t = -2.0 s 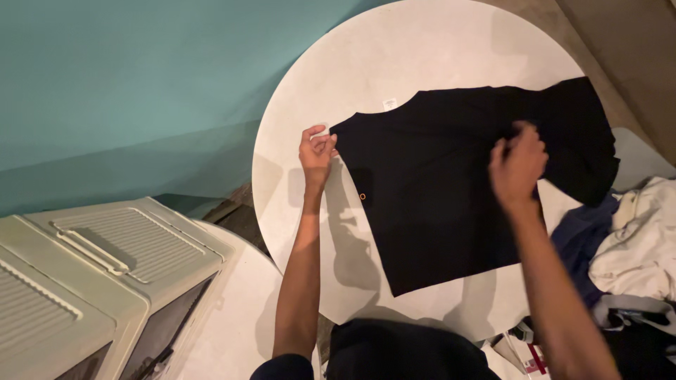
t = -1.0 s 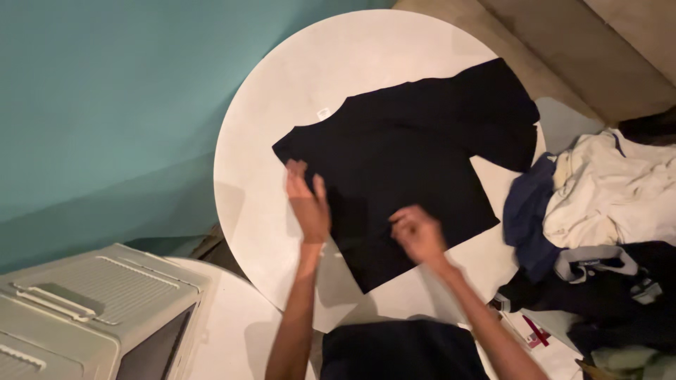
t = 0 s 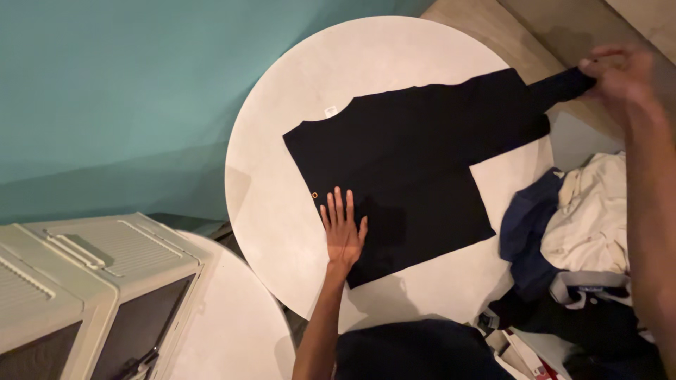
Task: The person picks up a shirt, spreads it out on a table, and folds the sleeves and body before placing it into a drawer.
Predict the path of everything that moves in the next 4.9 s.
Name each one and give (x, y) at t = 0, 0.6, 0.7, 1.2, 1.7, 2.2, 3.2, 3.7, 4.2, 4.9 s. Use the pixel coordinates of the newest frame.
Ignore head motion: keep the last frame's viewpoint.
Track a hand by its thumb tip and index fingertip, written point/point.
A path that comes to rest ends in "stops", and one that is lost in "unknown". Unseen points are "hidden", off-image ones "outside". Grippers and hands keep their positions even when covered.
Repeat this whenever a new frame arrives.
black long-sleeved shirt: (395, 177) (390, 178) (389, 179) (389, 177) (393, 176) (392, 179) (390, 177) (399, 175) (400, 176) (391, 191)
left hand: (365, 216)/(347, 191) (364, 217)/(348, 192) (364, 217)/(348, 192) (393, 200)/(390, 180) (393, 196)/(394, 187) (387, 130)/(385, 120) (385, 120)/(383, 108) (437, 180)/(429, 151) (385, 176)/(362, 154) (321, 186)/(338, 190)
right hand: (586, 67)/(597, 56) (563, 113)/(580, 97) (556, 124)/(574, 108) (556, 126)/(566, 123) (567, 117)/(594, 102) (561, 136)/(580, 111) (564, 130)/(582, 112) (565, 113)/(567, 111) (575, 98)/(593, 82) (424, 351)/(396, 344)

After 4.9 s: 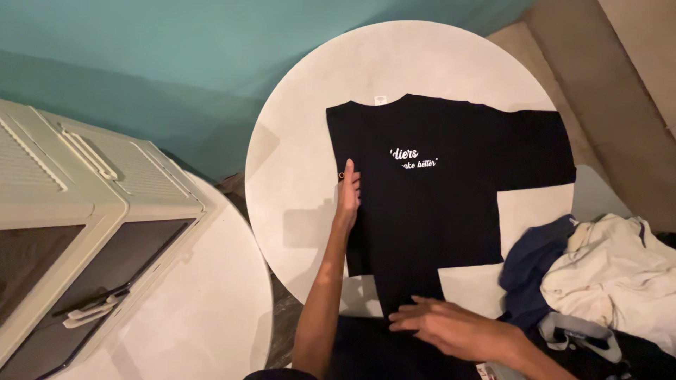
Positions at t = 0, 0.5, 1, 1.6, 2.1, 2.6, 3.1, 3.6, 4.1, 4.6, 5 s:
left hand: (350, 163)/(361, 173) (357, 169)/(344, 156) (382, 167)/(370, 138) (365, 189)/(362, 199) (364, 230)/(351, 214) (401, 251)/(390, 222) (401, 250)/(391, 219) (397, 250)/(387, 218) (378, 235)/(361, 208) (338, 142)/(320, 133) (344, 118)/(335, 119)
right hand: (418, 337)/(391, 325) (416, 351)/(392, 341) (415, 336)/(390, 328) (401, 141)/(404, 120) (418, 229)/(426, 227) (368, 185)/(371, 159) (339, 159)/(345, 129) (328, 139)/(330, 108) (364, 179)/(366, 152) (358, 243)/(369, 210) (353, 265)/(359, 239)

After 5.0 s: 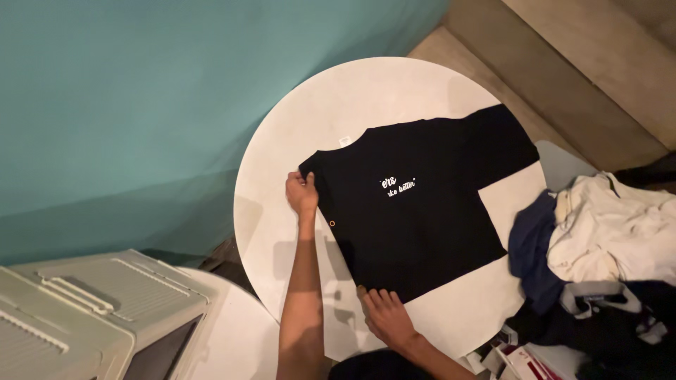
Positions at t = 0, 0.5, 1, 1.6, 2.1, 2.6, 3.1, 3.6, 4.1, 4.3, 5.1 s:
black long-sleeved shirt: (407, 213) (374, 225) (361, 234) (361, 234) (353, 231) (360, 227) (360, 227) (313, 263) (297, 262) (299, 259) (317, 246)
left hand: (311, 174)/(303, 178) (274, 191)/(265, 195) (367, 172)/(366, 161) (401, 175)/(383, 144) (448, 261)/(442, 242) (465, 263)/(439, 244) (448, 261)/(440, 258) (381, 303)/(376, 300) (355, 321)/(354, 317) (316, 313)/(315, 312) (229, 264)/(217, 262)
right hand: (368, 315)/(365, 286) (340, 331)/(329, 305) (416, 252)/(417, 237) (459, 233)/(465, 213) (532, 141)/(531, 141) (573, 124)/(575, 119) (590, 65)/(584, 60) (205, 169)/(209, 154) (212, 376)/(195, 348) (317, 322)/(307, 307) (369, 320)/(358, 301)

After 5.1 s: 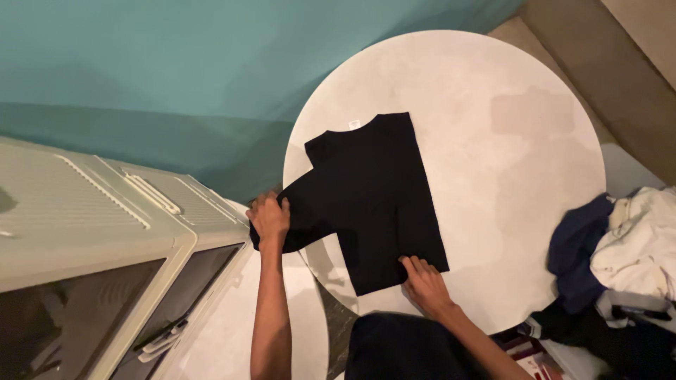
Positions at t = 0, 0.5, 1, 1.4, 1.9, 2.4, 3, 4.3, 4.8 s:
left hand: (287, 200)/(275, 197) (401, 116)/(391, 116) (416, 107)/(410, 106) (432, 154)/(414, 126) (428, 148)/(405, 122) (319, 167)/(303, 162) (301, 180)/(296, 182) (421, 140)/(412, 112) (283, 204)/(263, 194)
right hand: (411, 279)/(404, 259) (451, 260)/(460, 261) (453, 261)/(462, 260) (419, 243)/(423, 217) (409, 248)/(411, 220) (395, 255)/(400, 232) (406, 256)/(402, 236) (419, 253)/(424, 226) (415, 258)/(421, 229)

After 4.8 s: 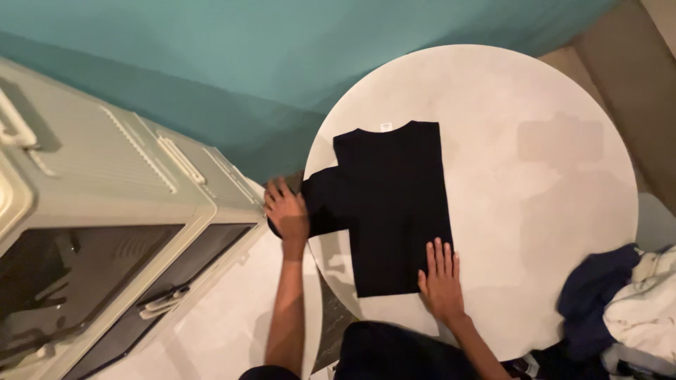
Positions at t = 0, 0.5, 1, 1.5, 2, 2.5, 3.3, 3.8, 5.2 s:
black long-sleeved shirt: (393, 206) (395, 203) (396, 203) (385, 231) (390, 220) (398, 214) (411, 204) (407, 205) (396, 208)
left hand: (298, 190)/(280, 177) (278, 198)/(277, 192) (289, 195)/(283, 191) (307, 198)/(289, 187) (431, 352)/(450, 342) (432, 348)/(448, 332) (377, 218)/(375, 219) (378, 220)/(374, 218) (434, 339)/(436, 328)
right hand: (420, 271)/(432, 243) (418, 269)/(430, 241) (417, 271)/(429, 243) (413, 271)/(424, 245) (431, 292)/(437, 274) (466, 234)/(463, 219) (421, 134)/(427, 135) (419, 133)/(425, 133) (474, 297)/(474, 291)

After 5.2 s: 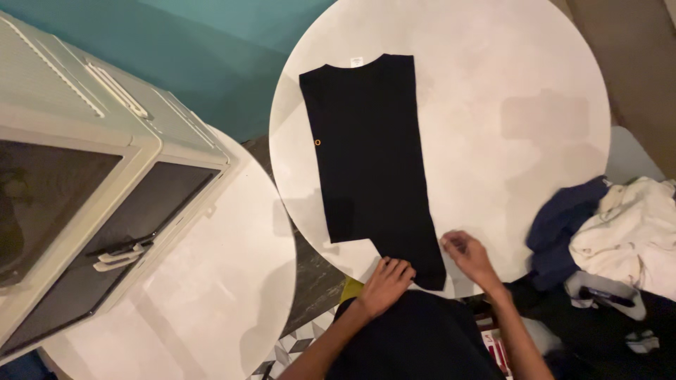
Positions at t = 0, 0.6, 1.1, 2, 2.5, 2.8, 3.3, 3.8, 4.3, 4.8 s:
left hand: (408, 283)/(409, 272) (367, 120)/(342, 97) (357, 191)/(346, 186) (355, 191)/(347, 182) (410, 197)/(397, 169) (409, 197)/(399, 165) (402, 198)/(388, 168) (366, 230)/(348, 201) (357, 238)/(357, 217) (355, 236)/(356, 227)
right hand: (446, 241)/(447, 237) (473, 216)/(472, 205) (411, 167)/(418, 164) (424, 167)/(427, 167) (366, 126)/(368, 97) (366, 97)/(377, 66) (365, 99)/(379, 67) (354, 161)/(356, 132) (430, 208)/(447, 207) (419, 226)/(427, 209)

